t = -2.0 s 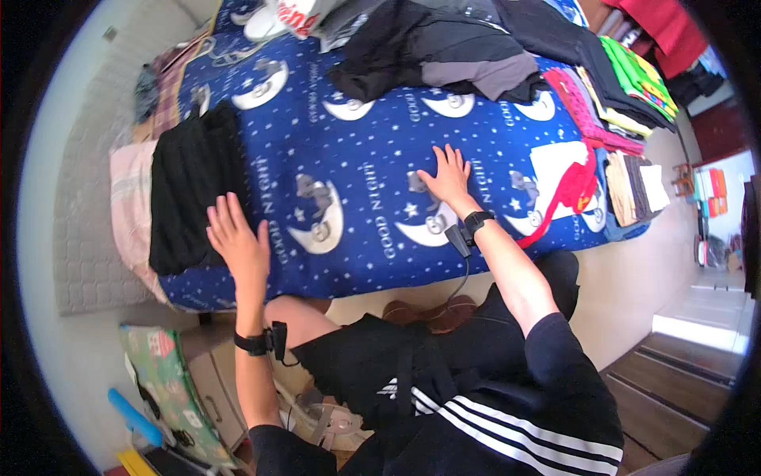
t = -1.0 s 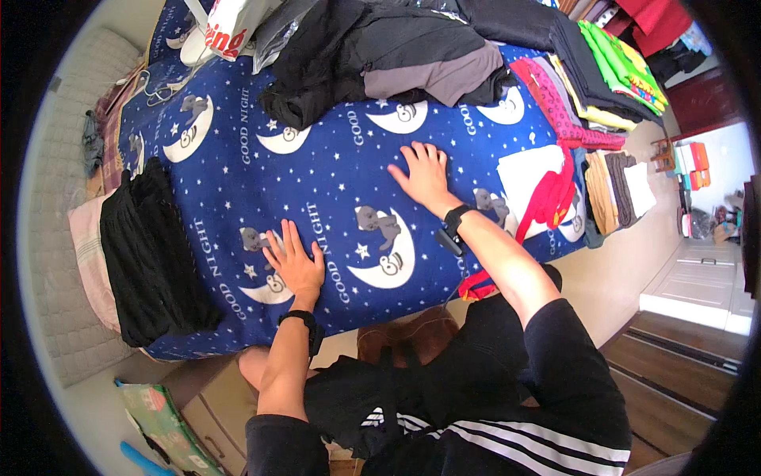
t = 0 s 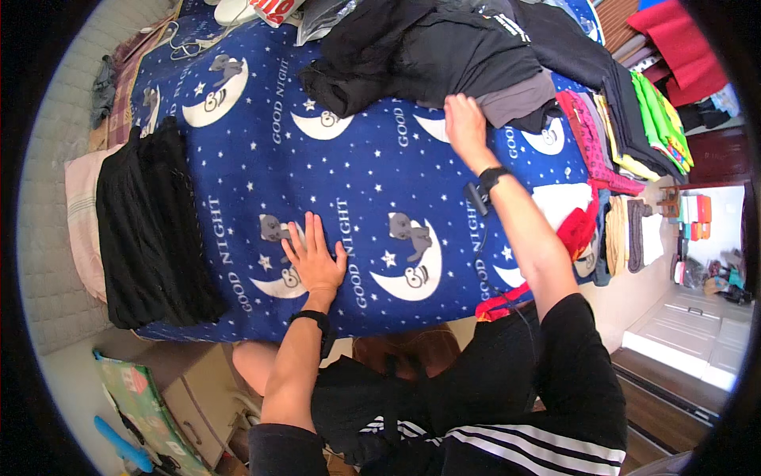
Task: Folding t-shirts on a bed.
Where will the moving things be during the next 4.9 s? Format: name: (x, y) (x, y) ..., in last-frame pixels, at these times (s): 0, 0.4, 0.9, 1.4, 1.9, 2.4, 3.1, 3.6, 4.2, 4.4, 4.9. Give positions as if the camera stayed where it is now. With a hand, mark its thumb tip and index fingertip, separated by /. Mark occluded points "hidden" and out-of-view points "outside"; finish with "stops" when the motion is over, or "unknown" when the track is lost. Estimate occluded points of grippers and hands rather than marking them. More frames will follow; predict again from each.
black graphic t-shirt: (458, 57) (437, 93) (395, 188) (399, 288) (396, 305) (409, 302) (538, 330) (419, 306) (439, 321) (457, 329) (493, 435)
right hand: (450, 106)/(450, 106) (419, 217)/(422, 216) (376, 343)/(380, 337) (414, 434)/(411, 425) (428, 415)/(426, 410) (425, 270)/(427, 253) (680, 335)/(688, 319) (466, 380)/(502, 344) (604, 301)/(614, 303) (620, 305)/(631, 304) (668, 344)/(665, 354)

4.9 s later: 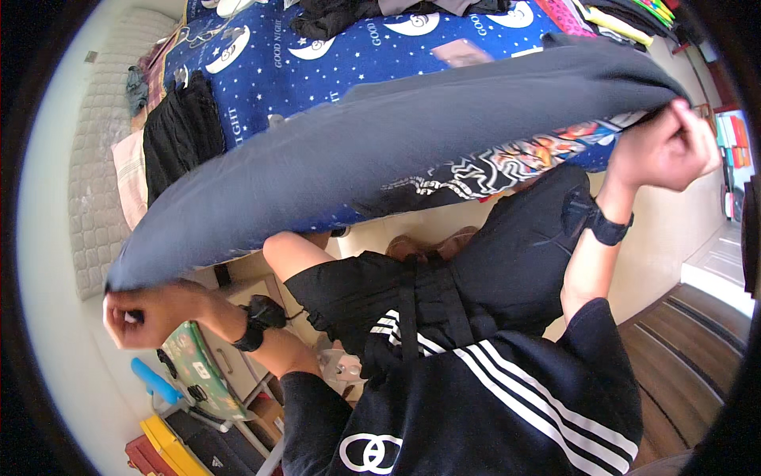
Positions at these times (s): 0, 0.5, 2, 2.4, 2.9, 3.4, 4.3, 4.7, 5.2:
black graphic t-shirt: (398, 143) (376, 92) (413, 114) (418, 140) (405, 94) (404, 96) (408, 113) (419, 130) (425, 133)
left hand: (102, 287)/(109, 304) (188, 69)/(162, 69) (387, 213)/(370, 217) (293, 222)/(314, 187) (335, 147)/(316, 143) (367, 161)/(347, 154) (339, 164)/(328, 157) (321, 204)/(324, 192) (322, 209)/(322, 203)
right hand: (674, 93)/(678, 105) outside (482, 161)/(481, 151) (550, 134)/(524, 120) (510, 104)/(508, 97) (475, 131)/(484, 121) (508, 120)/(511, 117) (549, 129)/(546, 129) (555, 139)/(566, 124)

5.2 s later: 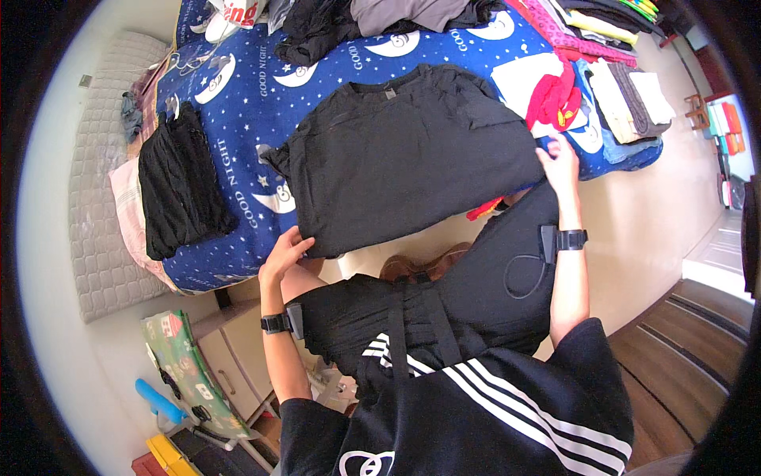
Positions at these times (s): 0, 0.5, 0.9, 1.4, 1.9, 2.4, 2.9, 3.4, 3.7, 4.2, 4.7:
left hand: (310, 238)/(311, 232) (302, 208)/(301, 201) (304, 190)/(305, 184) (313, 196)/(310, 189) (282, 182)/(281, 183) (249, 172)/(249, 160) (289, 166)/(277, 167) (272, 153)/(247, 137) (289, 136)/(289, 127) (330, 140)/(329, 120) (319, 129)/(315, 121)
right hand: (540, 151)/(550, 134) (538, 97)/(537, 98) (509, 114)/(509, 105) (510, 137)/(517, 122) (509, 146)/(508, 134) (522, 128)/(535, 121) (357, 190)/(345, 154) (343, 196)/(329, 167) (343, 201)/(336, 191) (347, 221)/(341, 214) (337, 213)/(341, 208)

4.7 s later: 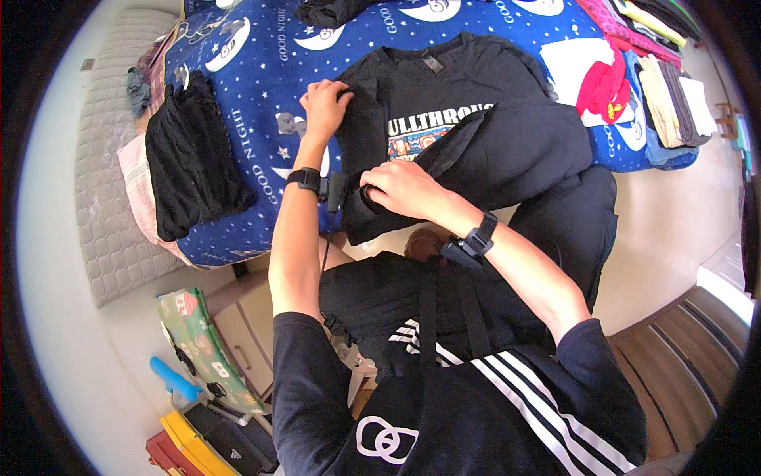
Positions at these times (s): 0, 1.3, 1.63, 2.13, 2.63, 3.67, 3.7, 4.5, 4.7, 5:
left hand: (350, 95)/(344, 86) (330, 116)/(314, 110) (339, 116)/(331, 100) (373, 128)/(364, 96) (384, 114)/(364, 87) (371, 107)/(346, 91) (376, 110)/(349, 91) (377, 181)/(372, 165) (330, 149)/(314, 141) (433, 153)/(428, 106)
right hand: (370, 191)/(375, 185) (367, 146)/(363, 132) (363, 148)/(360, 133) (438, 128)/(442, 96) (544, 113)/(554, 94) (545, 131)/(552, 124) (546, 132)/(553, 124) (560, 125)/(568, 118) (556, 121)/(566, 113) (527, 151)/(533, 140)

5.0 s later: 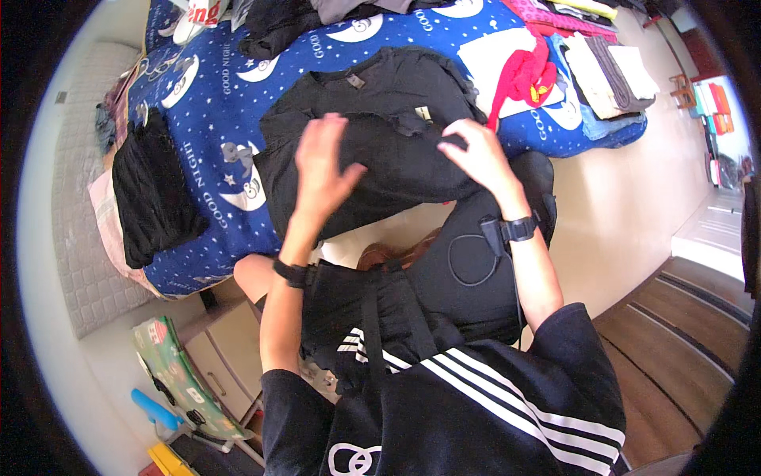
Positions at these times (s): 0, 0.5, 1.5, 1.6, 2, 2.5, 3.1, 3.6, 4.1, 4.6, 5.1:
black graphic t-shirt: (375, 140) (372, 143) (392, 139) (395, 137) (397, 137) (408, 135) (410, 133) (418, 130) (420, 128) (386, 136) (396, 128)
left hand: (354, 163)/(341, 120) (431, 121)/(427, 112) (413, 120)/(419, 93) (417, 120)/(428, 94) (444, 97)/(440, 61) (446, 69)/(441, 60) (443, 70)/(447, 54) (424, 54)/(437, 54) (455, 43)/(460, 31) (438, 114)/(429, 94) (455, 86)/(442, 62)
right hand: (445, 147)/(450, 135) (463, 101)/(471, 103) (504, 66)/(511, 55) (501, 75)/(518, 65) (472, 102)/(467, 80) (489, 107)/(495, 99) (492, 99)/(502, 83) (500, 103)/(497, 92) (479, 102)/(485, 90) (484, 112)/(490, 87) (500, 104)/(498, 85)

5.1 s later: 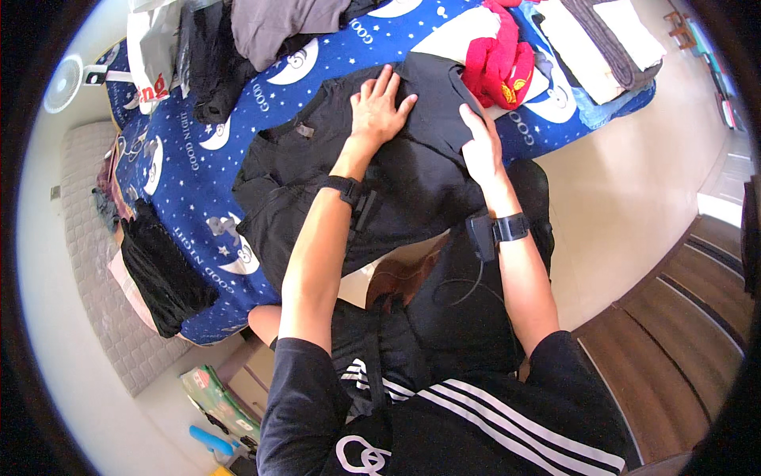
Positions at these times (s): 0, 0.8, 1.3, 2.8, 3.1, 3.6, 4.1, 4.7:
black graphic t-shirt: (357, 173) (344, 174) (343, 179) (334, 199) (337, 193) (317, 229) (320, 230) (332, 237)
left hand: (415, 99)/(395, 73) (375, 110)/(375, 93) (363, 101)/(363, 99) (290, 210)/(259, 186) (270, 224)/(252, 213) (271, 322)/(267, 316) (275, 330)/(272, 325) (263, 339)/(261, 334)
right hand: (464, 120)/(459, 95) (398, 163)/(366, 134) (374, 166)/(371, 125) (390, 176)/(394, 149) (412, 163)/(407, 136) (389, 190)/(363, 163) (390, 201)/(355, 186) (474, 257)/(465, 247)

